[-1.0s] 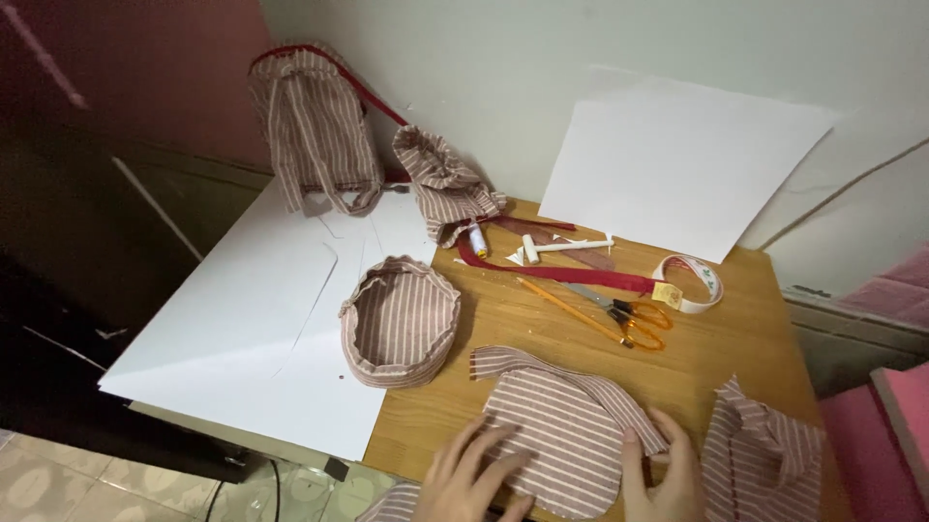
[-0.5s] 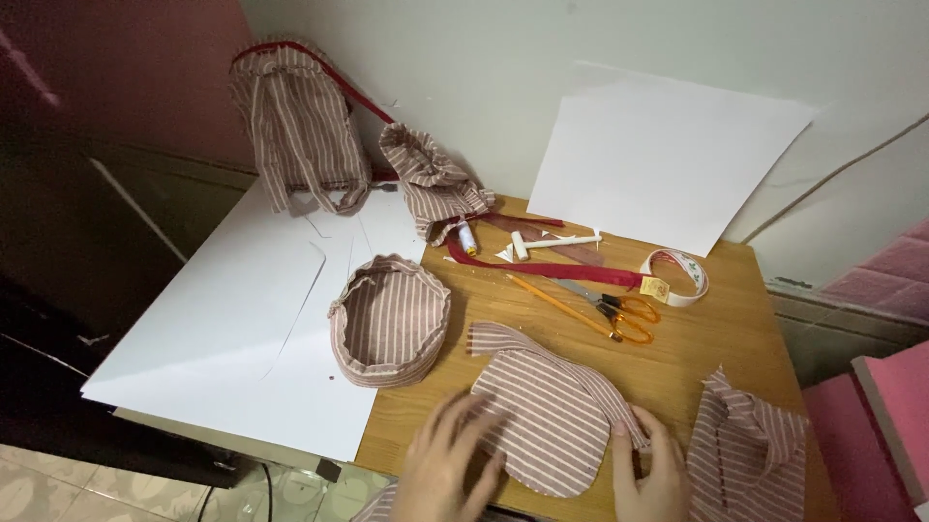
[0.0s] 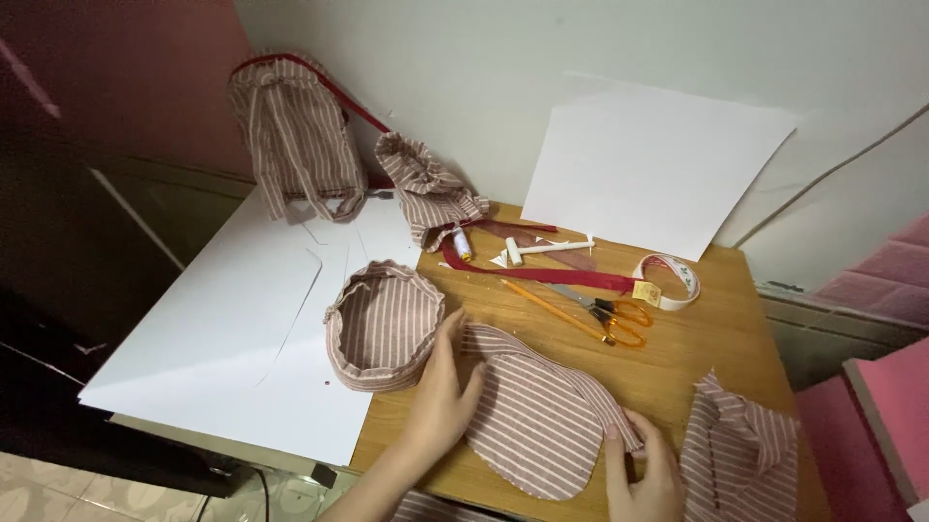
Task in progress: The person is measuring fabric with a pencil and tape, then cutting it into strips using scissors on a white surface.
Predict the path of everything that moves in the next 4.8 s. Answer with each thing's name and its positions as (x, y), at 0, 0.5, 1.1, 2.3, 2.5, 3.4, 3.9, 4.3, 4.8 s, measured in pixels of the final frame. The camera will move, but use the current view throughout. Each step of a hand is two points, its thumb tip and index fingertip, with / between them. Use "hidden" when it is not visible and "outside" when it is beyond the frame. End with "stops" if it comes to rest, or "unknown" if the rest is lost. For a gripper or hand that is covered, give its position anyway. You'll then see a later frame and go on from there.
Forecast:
left hand: (482, 373)/(459, 312) (479, 373)/(472, 327) (479, 369)/(483, 347) (477, 366)/(483, 346) (477, 366)/(483, 346) (468, 364)/(478, 336) stops
right hand: (612, 434)/(624, 414) (607, 438)/(622, 418) (612, 436)/(616, 423) (626, 444)/(623, 410) (625, 447)/(622, 409) (613, 437)/(616, 412) (608, 437)/(615, 412) (607, 438)/(611, 414) (605, 438)/(604, 416)

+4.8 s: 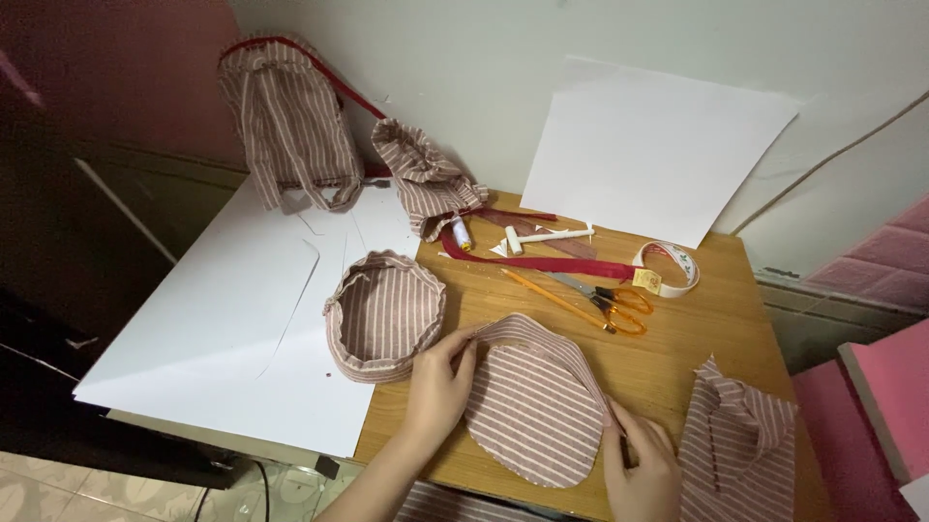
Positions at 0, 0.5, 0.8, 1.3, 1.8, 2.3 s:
left hand: (473, 350)/(479, 322) (472, 358)/(478, 336) (472, 363)/(478, 340) (478, 400)/(457, 334) (464, 418)/(460, 366) (463, 419)/(464, 377)
right hand: (608, 423)/(607, 401) (612, 422)/(617, 402) (609, 424)/(618, 396) (590, 429)/(628, 387) (556, 300)/(560, 279) (572, 297)/(569, 299)

